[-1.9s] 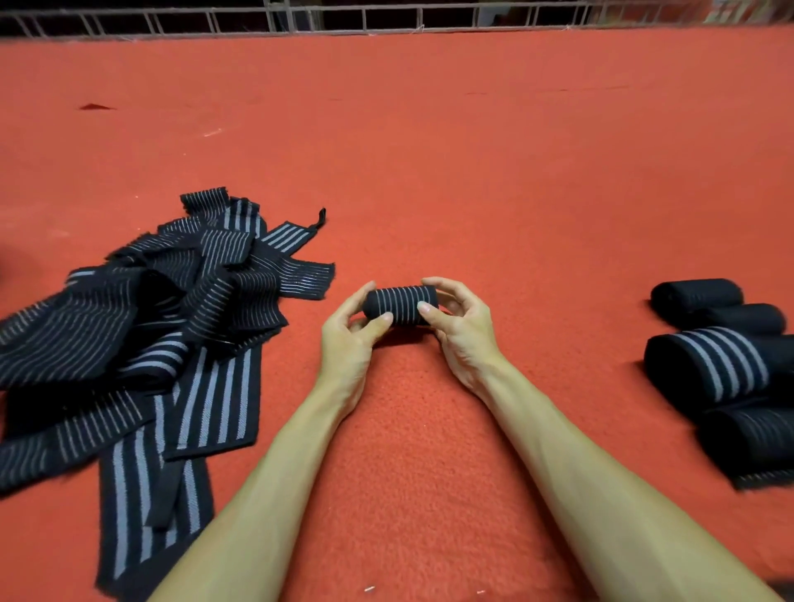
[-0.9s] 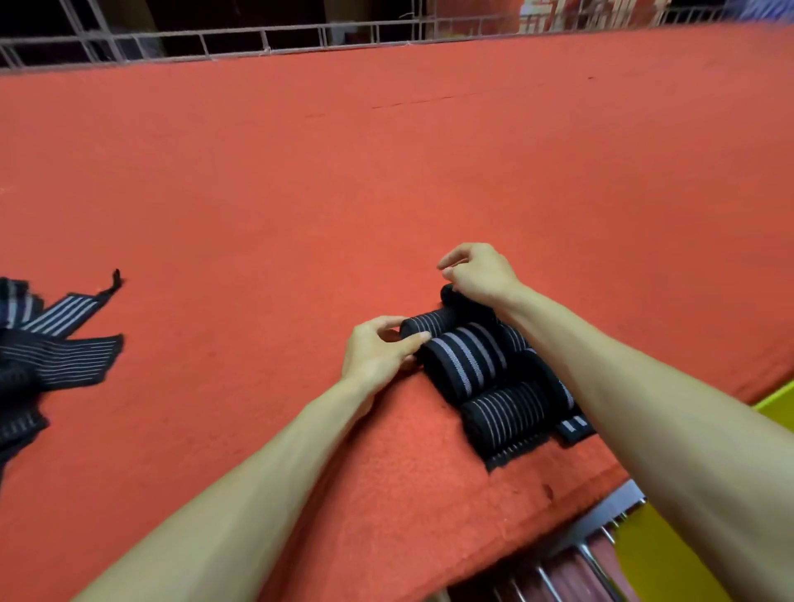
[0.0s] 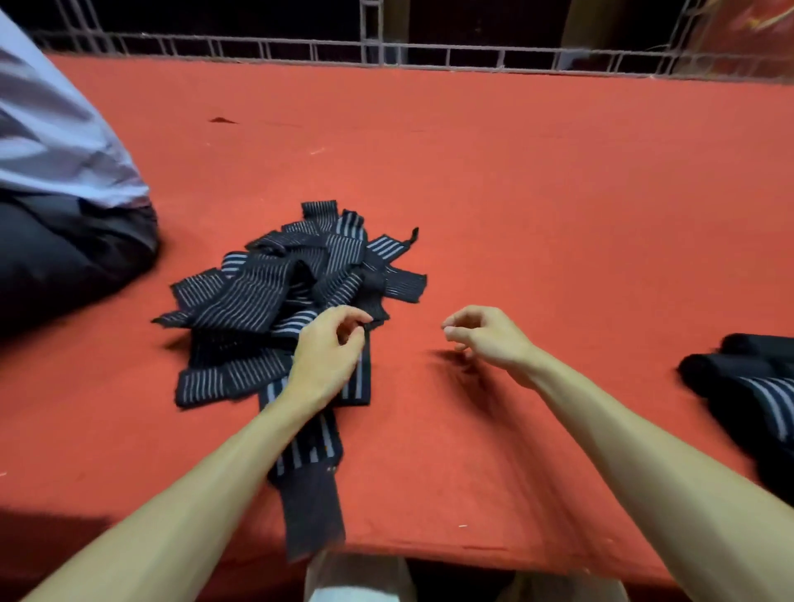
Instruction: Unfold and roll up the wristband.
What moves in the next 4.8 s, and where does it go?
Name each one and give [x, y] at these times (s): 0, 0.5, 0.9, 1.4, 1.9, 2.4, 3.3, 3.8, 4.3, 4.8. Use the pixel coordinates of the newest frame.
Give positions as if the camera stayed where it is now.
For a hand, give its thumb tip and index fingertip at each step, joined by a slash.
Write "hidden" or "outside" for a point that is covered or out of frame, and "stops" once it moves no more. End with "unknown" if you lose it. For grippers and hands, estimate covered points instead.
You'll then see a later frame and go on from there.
black pinstriped wristband: [351, 289] [373, 301] [443, 319] [503, 405] [507, 400] [504, 390] [481, 412] [479, 411] [485, 412] [500, 411]
left hand: [359, 332]/[371, 322] [365, 305]/[364, 298] [466, 334]/[462, 330] [509, 380]/[507, 356] [515, 376]/[510, 370] [496, 355]/[498, 359] [466, 398]/[473, 387] [467, 397]/[477, 387] [484, 400]/[487, 387] [482, 398]/[489, 385]
right hand: [446, 332]/[443, 331] [364, 286]/[373, 296] [458, 315]/[456, 314] [565, 381]/[554, 390] [555, 379]/[551, 379] [555, 386]/[557, 402] [521, 398]/[538, 406] [506, 399]/[522, 410] [512, 402]/[533, 414] [563, 372]/[577, 388]

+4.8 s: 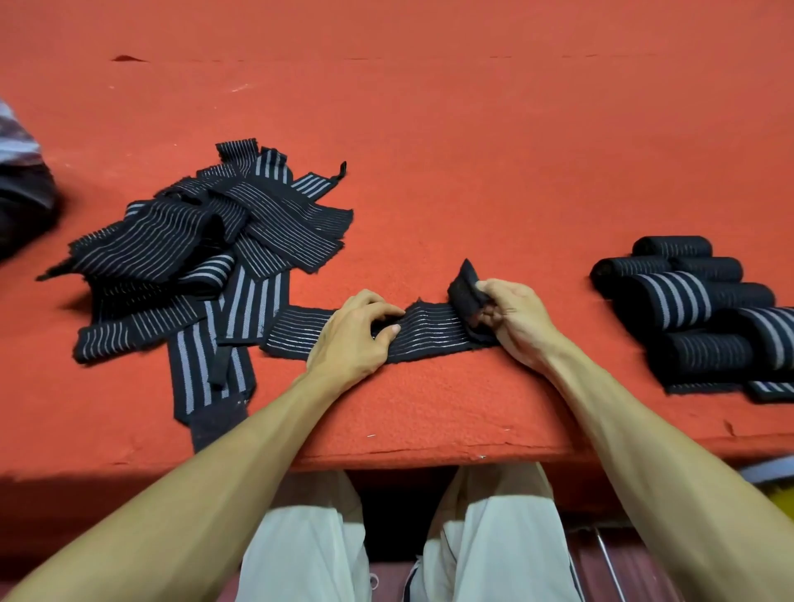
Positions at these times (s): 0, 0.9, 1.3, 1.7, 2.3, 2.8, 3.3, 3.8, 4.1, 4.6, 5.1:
black pinstriped wristband: [412, 331] [528, 359] [520, 351] [466, 364] [478, 377] stops
black pinstriped wristband: [289, 228] [289, 228] [289, 228] [289, 228] [289, 228] [275, 227] [342, 233] [406, 301] [371, 289] [365, 291] [394, 285]
black pinstriped wristband with plain patch: hidden hidden hidden hidden hidden hidden hidden [280, 201] [280, 201] [280, 194] [310, 263]
left hand: [397, 322]/[404, 309] [520, 240]/[530, 242] [516, 309]/[518, 311] [446, 298]/[430, 301] [341, 277]/[348, 269] [265, 241]/[265, 241] [327, 234]/[318, 227] [374, 302]/[377, 305] [302, 251]/[305, 247] [277, 197]/[278, 195] [287, 255]/[304, 244]
right hand: [473, 287]/[482, 300] outside [514, 174]/[522, 172] [468, 230]/[473, 222] [396, 236]/[394, 227] [295, 237]/[309, 234] [374, 233]/[372, 241] [411, 277]/[431, 289] [365, 239]/[374, 250] [330, 237]/[341, 228] [392, 266]/[391, 268]

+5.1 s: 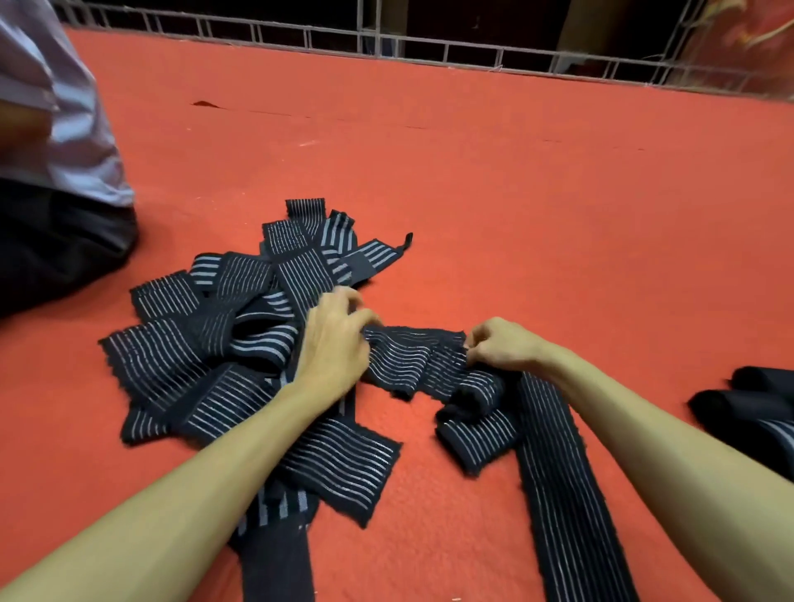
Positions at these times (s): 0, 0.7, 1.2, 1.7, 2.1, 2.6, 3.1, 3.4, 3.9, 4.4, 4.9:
black pinstriped wristband: [564, 484] [564, 484] [564, 484] [564, 484] [564, 484] [564, 484] [564, 484] [564, 484] [564, 484] [546, 511] [608, 501]
black pinstriped wristband: [469, 385] [467, 389] [482, 371] [486, 385] [532, 380] [668, 526] [484, 472] [464, 499] [453, 528] stops
black pinstriped wristband with plain patch: [391, 357] [347, 337] [347, 339] [375, 379] [360, 375] stops
left hand: [357, 337]/[377, 327] [383, 345]/[398, 329] [433, 360]/[423, 363] [342, 388]/[367, 377] [480, 394]/[501, 264] [668, 448]/[669, 446] [486, 433]/[492, 432] [462, 412]/[436, 423] [514, 412]/[513, 415] [545, 424]/[524, 414] [587, 473]/[564, 434]
right hand: [468, 362]/[467, 364] [463, 334]/[464, 341] [505, 309]/[502, 313] [491, 349]/[495, 304] [534, 291]/[543, 282] [680, 151]/[656, 196] [506, 333]/[507, 324] [464, 350]/[477, 336] [536, 324]/[535, 333] [530, 349]/[537, 348] [630, 332]/[637, 336]

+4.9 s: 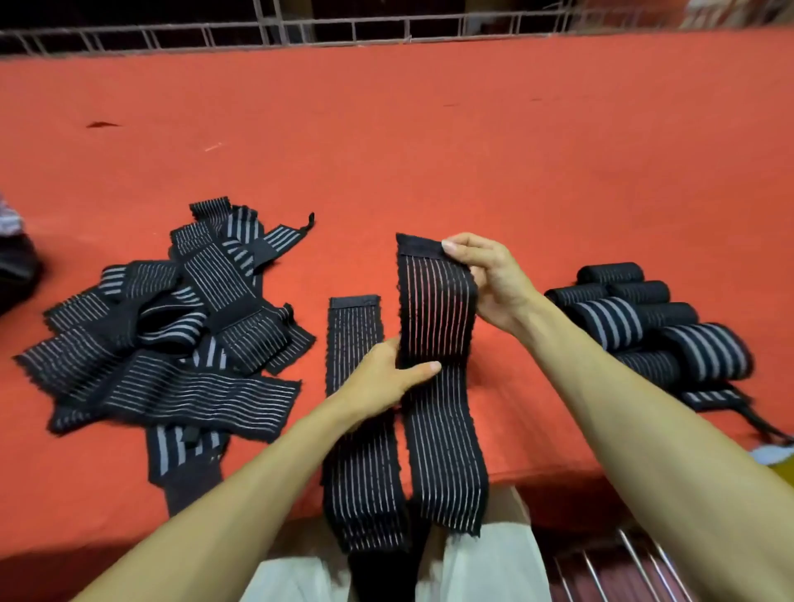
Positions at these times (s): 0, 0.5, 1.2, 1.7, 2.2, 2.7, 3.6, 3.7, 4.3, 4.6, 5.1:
black pinstriped wristband: [439, 379] [406, 430] [359, 425] [365, 395] [365, 393] [354, 389] [364, 411] [367, 390] [371, 378] stops
left hand: [438, 368]/[427, 346] [411, 417]/[422, 400] [327, 315]/[327, 309] [336, 294]/[332, 292] [336, 301]/[337, 293] [345, 278]/[346, 280] [359, 273]/[368, 269] [361, 270]/[373, 265] [361, 295]/[364, 289] [355, 293]/[355, 283] [357, 303]/[359, 292]
right hand: [436, 251]/[442, 253] [405, 249]/[407, 254] [362, 320]/[371, 313] [362, 300]/[372, 296] [361, 305]/[369, 296] [366, 281]/[366, 272] [376, 251]/[381, 279] [380, 246]/[378, 275] [372, 291]/[374, 292] [369, 296]/[373, 286] [368, 281]/[366, 300]

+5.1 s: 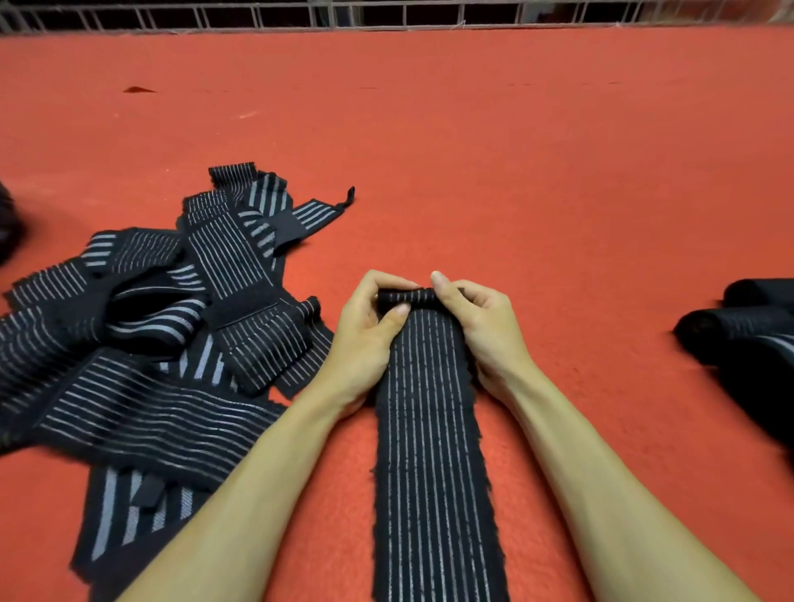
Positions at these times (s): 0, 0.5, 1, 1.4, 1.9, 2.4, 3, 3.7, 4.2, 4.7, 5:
black pinstriped wristband: [429, 434] [430, 424] [428, 429] [429, 420] [427, 418] [430, 410] [437, 410] [434, 394] [426, 376] [408, 356] [426, 352]
left hand: [410, 306]/[416, 291] [406, 279]/[414, 288] [400, 294]/[411, 295] [406, 300]/[416, 279] [396, 285]/[407, 287] [410, 303]/[416, 263] [408, 278]/[409, 274] [410, 312]/[424, 276] [393, 281]/[398, 276] [362, 275]/[368, 270] [409, 303]/[403, 268]
right hand: [430, 276]/[425, 303] [424, 307]/[428, 290] [427, 290]/[423, 290] [429, 294]/[430, 286] [419, 320]/[428, 296] [434, 273]/[420, 295] [429, 310]/[442, 293] [426, 286]/[423, 288] [419, 297]/[423, 272] [408, 349]/[415, 274] [431, 283]/[423, 286]

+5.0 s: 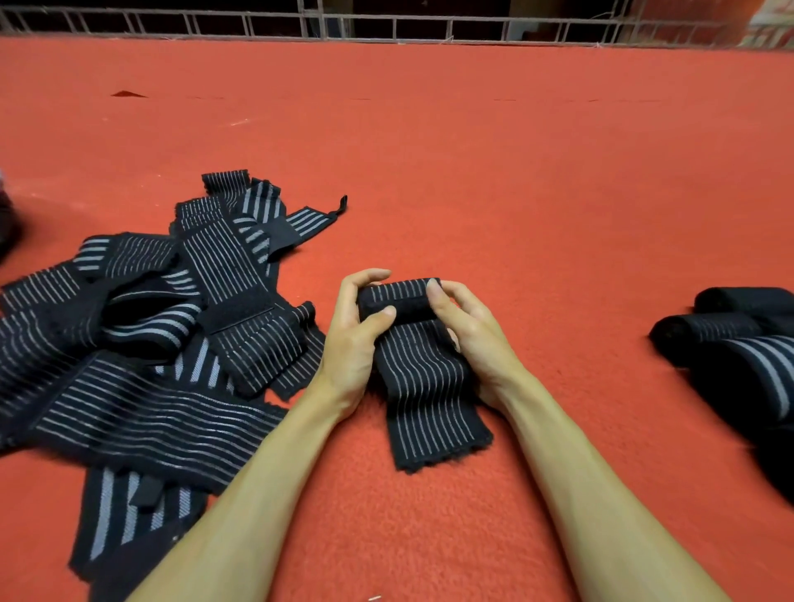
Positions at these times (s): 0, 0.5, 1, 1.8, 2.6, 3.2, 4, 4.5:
black pinstriped wristband: [416, 354] [422, 342] [418, 328] [417, 312] [421, 302] [622, 284] [673, 301] [673, 301]
black pinstriped wristband with plain patch: [257, 343] [257, 343] [257, 343] [257, 343] [257, 343] [257, 343] [257, 343] [281, 347]
left hand: [400, 307]/[394, 274] [419, 304]/[409, 273] [414, 314]/[413, 289] [408, 294]/[398, 276] [407, 309]/[396, 275] [626, 290]/[612, 271] [505, 299]/[513, 286] [253, 362]/[255, 330]
right hand: [421, 288]/[413, 291] [426, 309]/[432, 290] [428, 279]/[424, 286] [434, 330]/[437, 285] [427, 309]/[438, 281] [711, 245]/[709, 240] [583, 263]/[579, 257] [312, 333]/[312, 333]

